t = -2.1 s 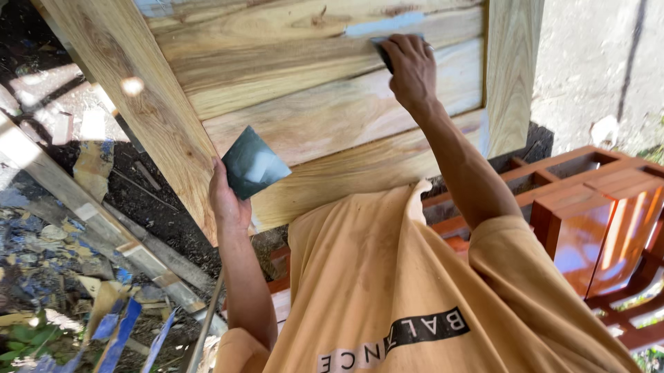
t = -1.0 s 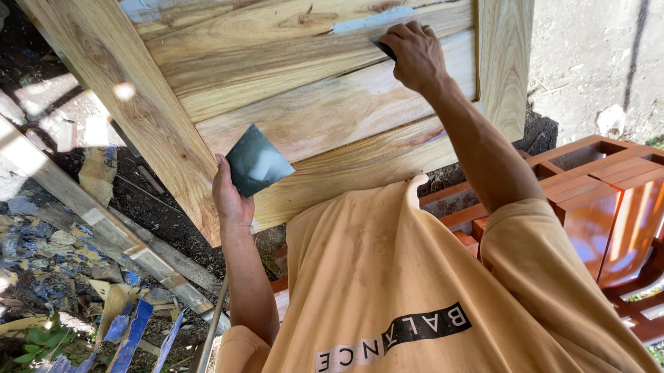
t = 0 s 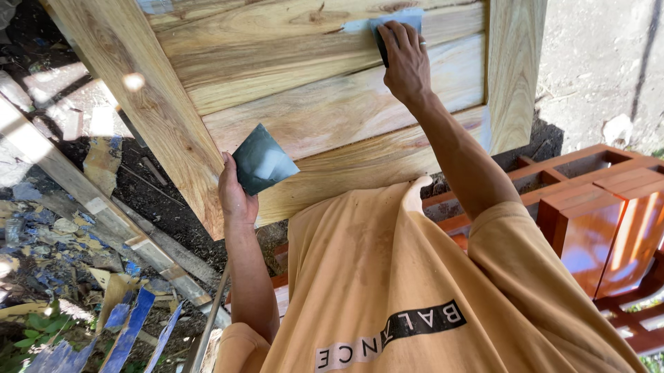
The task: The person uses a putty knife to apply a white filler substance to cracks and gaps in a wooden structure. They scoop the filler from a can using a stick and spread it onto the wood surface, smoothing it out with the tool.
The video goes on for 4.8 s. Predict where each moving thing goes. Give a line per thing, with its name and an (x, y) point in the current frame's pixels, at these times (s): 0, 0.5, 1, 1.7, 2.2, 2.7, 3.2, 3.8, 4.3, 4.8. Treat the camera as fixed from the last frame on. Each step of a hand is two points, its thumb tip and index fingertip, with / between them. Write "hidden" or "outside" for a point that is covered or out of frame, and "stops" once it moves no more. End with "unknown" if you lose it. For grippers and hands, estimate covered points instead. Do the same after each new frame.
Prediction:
flat metal putty scraper: (262, 161) (263, 156) (263, 148) (319, 150) (409, 215) (399, 227) (407, 219) (385, 219) (390, 213) (295, 138)
flat metal putty scraper: (396, 31) (381, 46) (387, 38) (376, 161) (482, 150) (477, 177) (444, 187) (448, 189) (430, 193) (395, 183)
left hand: (221, 157)/(242, 149) (220, 152)/(246, 145) (244, 146)/(247, 126) (292, 151)/(295, 130) (397, 198)/(408, 186) (392, 206)/(403, 197) (390, 203)/(396, 187) (370, 209)/(374, 193) (367, 202)/(373, 188) (272, 173)/(271, 142)
right hand: (393, 61)/(383, 26) (395, 59)/(380, 41) (389, 42)/(385, 22) (370, 171)/(364, 136) (492, 93)/(455, 105) (482, 107)/(446, 149) (434, 124)/(399, 172) (450, 110)/(410, 167) (405, 130)/(378, 173) (406, 151)/(391, 148)

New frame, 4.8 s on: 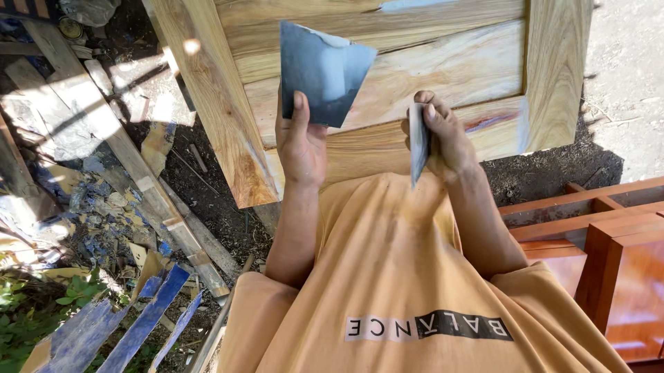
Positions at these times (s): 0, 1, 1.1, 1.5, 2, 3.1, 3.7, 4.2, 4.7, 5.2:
flat metal putty scraper: (323, 73) (387, 100) (345, 100) (361, 106) (344, 148) (356, 137) (356, 131) (367, 126) (359, 135) (374, 90)
flat metal putty scraper: (418, 140) (386, 137) (398, 130) (401, 125) (451, 74) (501, 16) outside (485, 13) (473, 16) (459, 19)
left hand: (297, 101)/(301, 77) (360, 139)/(366, 110) (327, 122)/(331, 92) (362, 140)/(348, 99) (344, 145)/(348, 125) (356, 136)/(356, 123) (353, 134)/(354, 120) (363, 127)/(365, 113) (350, 128)/(351, 115) (363, 79)/(363, 65)
right hand: (432, 104)/(417, 105) (391, 130)/(398, 112) (404, 120)/(408, 102) (413, 112)/(413, 95) (454, 80)/(448, 69) (511, 13)/(510, 4) (517, 17)/outside (491, 19)/outside (500, 3)/(498, 6) (468, 23)/(464, 6)

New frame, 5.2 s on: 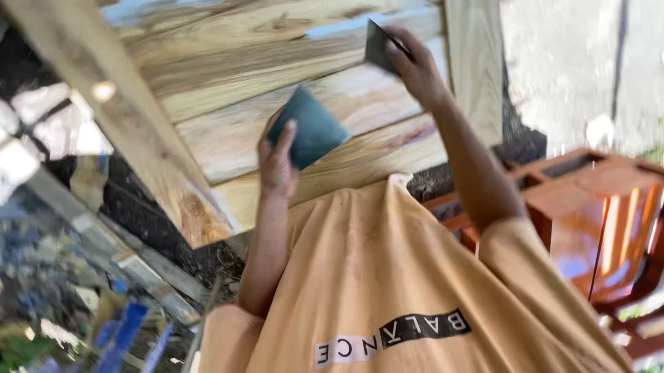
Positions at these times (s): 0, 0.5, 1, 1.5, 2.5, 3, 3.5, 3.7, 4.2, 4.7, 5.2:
flat metal putty scraper: (308, 128) (294, 140) (352, 193) (268, 144) (279, 171) (279, 169) (270, 209) (270, 227) (239, 265) (101, 336) (8, 222)
flat metal putty scraper: (381, 48) (340, 145) (389, 132) (341, 145) (400, 12) (411, 23) (407, 57) (387, 100) (309, 150) (182, 239) (73, 160)
left hand: (294, 121)/(294, 104) (277, 136)/(275, 123) (333, 176)/(338, 167) (255, 161)/(247, 134) (278, 172)/(277, 158) (281, 171)/(280, 156) (269, 205)/(264, 189) (266, 230)/(261, 216) (224, 275)/(234, 278) (79, 351)/(109, 341) outside/(19, 241)
right hand: (390, 51)/(383, 35) (332, 151)/(322, 119) (374, 87)/(338, 92) (349, 129)/(351, 125) (414, 18)/(404, 12) (409, 54)/(398, 20) (411, 80)/(402, 51) (396, 108)/(386, 85) (325, 159)/(305, 147) (195, 241)/(175, 232) (65, 160)/(60, 139)

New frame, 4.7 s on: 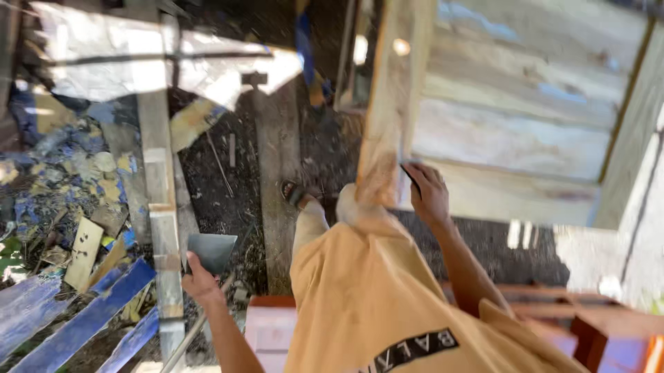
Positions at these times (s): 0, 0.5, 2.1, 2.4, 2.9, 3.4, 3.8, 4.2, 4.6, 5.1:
flat metal putty scraper: (211, 252) (277, 92) outside outside outside outside outside outside outside outside
flat metal putty scraper: (410, 177) (388, 69) outside outside outside outside outside outside outside outside
left hand: (192, 254)/(207, 263) (249, 80)/(261, 116) outside outside outside outside outside outside outside outside
right hand: (419, 184)/(411, 168) (383, 71)/(392, 56) unknown

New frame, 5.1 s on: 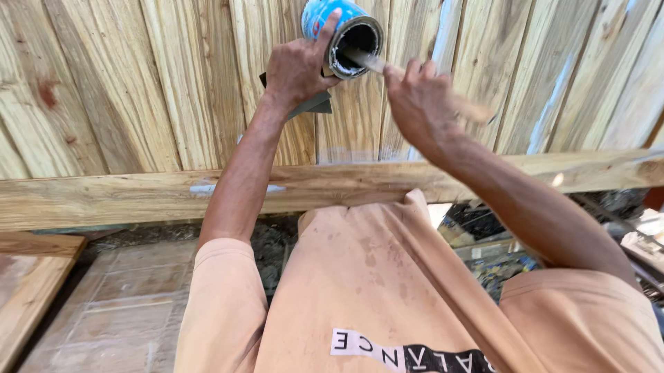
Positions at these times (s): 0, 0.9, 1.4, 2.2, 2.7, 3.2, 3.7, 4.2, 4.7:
flat metal putty scraper: (304, 104) (304, 104) (304, 104) (294, 149) (291, 179) (342, 129) stops
wooden stirring stick: (417, 83) (416, 101) (408, 103) (357, 63) (384, 55) (392, 68) (408, 72) stops
open can of filler: (342, 36) (340, 55) (344, 59) (295, 35) stops
left hand: (349, 78)/(328, 10) (343, 89)/(336, 30) (348, 87)/(340, 37) (292, 99)/(289, 121) (290, 138)/(287, 149) (358, 137)/(327, 136) (360, 139)/(327, 148) (358, 137)/(326, 153) (354, 135)/(322, 150)
right hand: (398, 77)/(396, 61) (394, 96)/(390, 81) (399, 104)/(395, 84) (405, 76)/(397, 67) (412, 62)/(399, 54) (415, 75)/(401, 66) (415, 72)/(399, 59) stops

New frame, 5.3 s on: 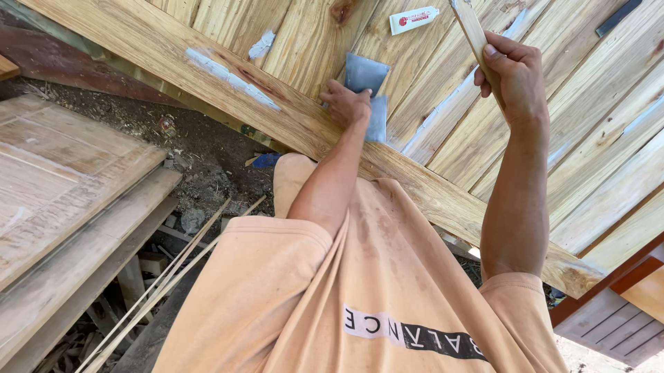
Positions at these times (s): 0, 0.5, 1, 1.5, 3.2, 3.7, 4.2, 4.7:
flat metal putty scraper: (376, 119) (306, 37) (314, 30) (325, 6) outside outside outside outside
flat metal putty scraper: (365, 75) (299, 101) (289, 92) (261, 62) outside outside outside (258, 4)
wooden stirring stick: (477, 39) (483, 28) (460, 35) (428, 51) hidden outside outside outside
left hand: (370, 90)/(336, 84) (299, 62)/(302, 50) (303, 33)/(292, 13) outside/(319, 4) outside outside outside outside
right hand: (488, 46)/(477, 31) (499, 47)/(491, 32) (488, 67)/(478, 55) (475, 104)/(466, 84) unknown

